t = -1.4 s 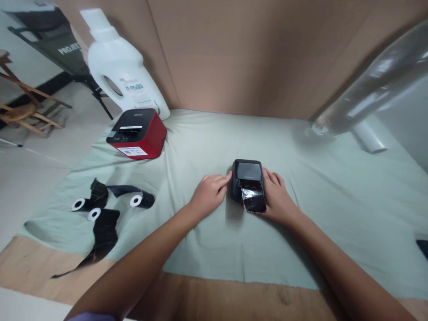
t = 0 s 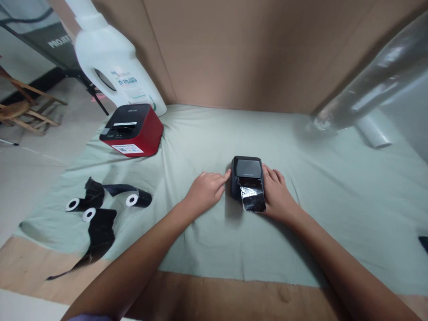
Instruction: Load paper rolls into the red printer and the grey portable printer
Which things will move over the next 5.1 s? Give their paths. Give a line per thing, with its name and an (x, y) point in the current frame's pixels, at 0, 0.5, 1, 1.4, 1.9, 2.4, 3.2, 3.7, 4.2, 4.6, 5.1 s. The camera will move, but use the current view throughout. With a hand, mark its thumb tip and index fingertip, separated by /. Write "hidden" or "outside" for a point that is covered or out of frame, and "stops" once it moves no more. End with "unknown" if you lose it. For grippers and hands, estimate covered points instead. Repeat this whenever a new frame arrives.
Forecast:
grey portable printer: (246, 176) (248, 176) (248, 178) (253, 182) (259, 187) (266, 193) (253, 194) (251, 192) (254, 174) stops
black paper roll with white core: (252, 195) (252, 195) (252, 195) (252, 195) (261, 187) (264, 186) (125, 237) stops
black paper roll with white core: (98, 219) (98, 219) (98, 219) (98, 219) (98, 219) (98, 219) (98, 219) (98, 219) (75, 219) (246, 204) (236, 193)
left hand: (220, 184)/(231, 172) (220, 184)/(232, 172) (225, 178)/(234, 164) (227, 170)/(235, 152) (243, 164)/(247, 165) (249, 170)/(246, 166) (134, 235)/(124, 235) (75, 238)/(62, 229) (59, 225)/(53, 197) (253, 204)/(245, 180) (239, 197)/(227, 172)

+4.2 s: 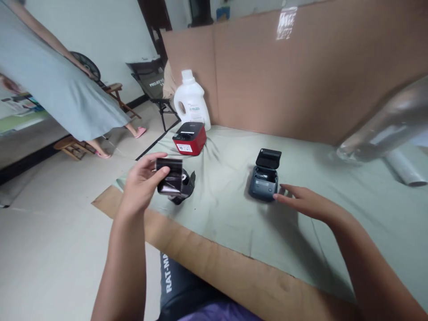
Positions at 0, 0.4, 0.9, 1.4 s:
black paper roll with white core: (170, 170) (260, 184) (254, 185) (264, 177)
left hand: (167, 169)/(163, 159) (265, 184)/(261, 173) (256, 185)/(249, 171) (266, 208)/(270, 210)

